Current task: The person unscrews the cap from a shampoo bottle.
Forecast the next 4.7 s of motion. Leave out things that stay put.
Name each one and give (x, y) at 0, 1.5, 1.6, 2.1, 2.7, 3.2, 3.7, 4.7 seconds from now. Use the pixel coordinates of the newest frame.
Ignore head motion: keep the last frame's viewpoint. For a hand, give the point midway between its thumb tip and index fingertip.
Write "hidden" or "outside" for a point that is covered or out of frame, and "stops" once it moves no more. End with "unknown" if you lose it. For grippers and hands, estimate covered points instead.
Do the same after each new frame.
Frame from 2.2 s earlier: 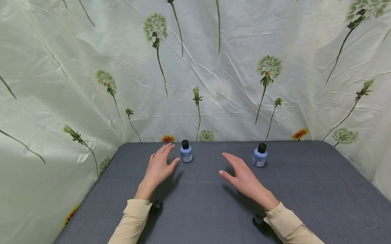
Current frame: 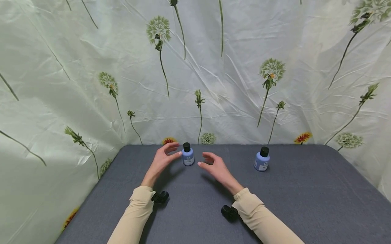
light blue shampoo bottle: (188, 157) (188, 157) (188, 157) (188, 158) (188, 158) (188, 158) (191, 159) (198, 162)
black screw cap: (186, 146) (186, 146) (186, 146) (187, 147) (186, 147) (187, 147) (190, 147) (197, 149)
left hand: (178, 149) (183, 146) (183, 146) (185, 147) (185, 147) (186, 147) (189, 147) (196, 150)
right hand: (199, 159) (189, 157) (188, 157) (184, 157) (185, 158) (186, 158) (188, 158) (195, 160)

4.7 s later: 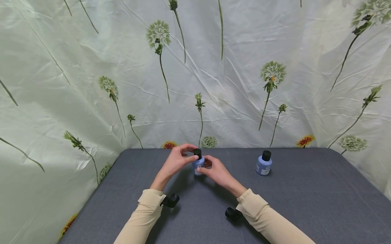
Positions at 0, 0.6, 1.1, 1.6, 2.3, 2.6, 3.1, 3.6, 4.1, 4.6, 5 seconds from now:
light blue shampoo bottle: (199, 166) (205, 167) (209, 168) (213, 171) (221, 174) (222, 175) (224, 179) (227, 183) (230, 188) stops
black screw cap: (197, 153) (203, 154) (208, 155) (213, 158) (220, 160) (222, 162) (224, 165) (226, 169) (228, 174) stops
left hand: (197, 154) (202, 155) (206, 156) (212, 158) (220, 161) (221, 163) (224, 166) (226, 170) (229, 175) (230, 173) (233, 177)
right hand: (196, 164) (202, 165) (206, 167) (211, 169) (219, 171) (220, 173) (222, 176) (225, 181) (226, 187) stops

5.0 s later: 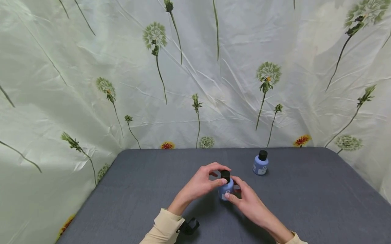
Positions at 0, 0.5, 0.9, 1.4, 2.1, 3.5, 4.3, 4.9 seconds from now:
black screw cap: (225, 176) (224, 174) (222, 174) (221, 178) (218, 179) (216, 180) (218, 178) (220, 177)
left hand: (229, 177) (227, 176) (226, 175) (222, 179) (219, 181) (216, 180) (217, 179) (220, 177)

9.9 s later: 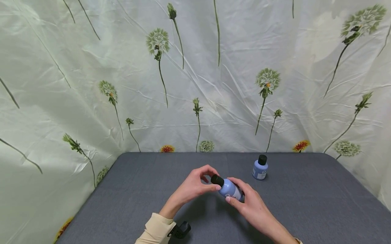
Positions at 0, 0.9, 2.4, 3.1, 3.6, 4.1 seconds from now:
black screw cap: (218, 180) (218, 179) (216, 180) (213, 175) stops
left hand: (219, 183) (219, 183) (218, 182) (214, 174) (212, 177) (211, 175)

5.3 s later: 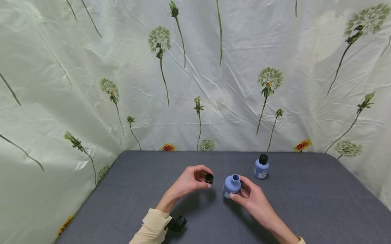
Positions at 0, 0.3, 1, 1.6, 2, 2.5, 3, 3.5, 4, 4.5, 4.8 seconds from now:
light blue shampoo bottle: (231, 187) (230, 188) (226, 183) (220, 176) (216, 173) (214, 168) (212, 165) (206, 161) (205, 162) (203, 161) (202, 162)
black screw cap: (209, 179) (207, 178) (196, 179) (191, 174) (187, 171) (184, 168) (183, 164) (183, 162) (181, 163) stops
left hand: (210, 182) (209, 181) (198, 182) (192, 176) (188, 174) (184, 170) (183, 166) (182, 164) (180, 164) stops
right hand: (230, 186) (228, 187) (224, 182) (219, 176) (214, 172) (213, 167) (210, 163) (205, 161) (203, 161) stops

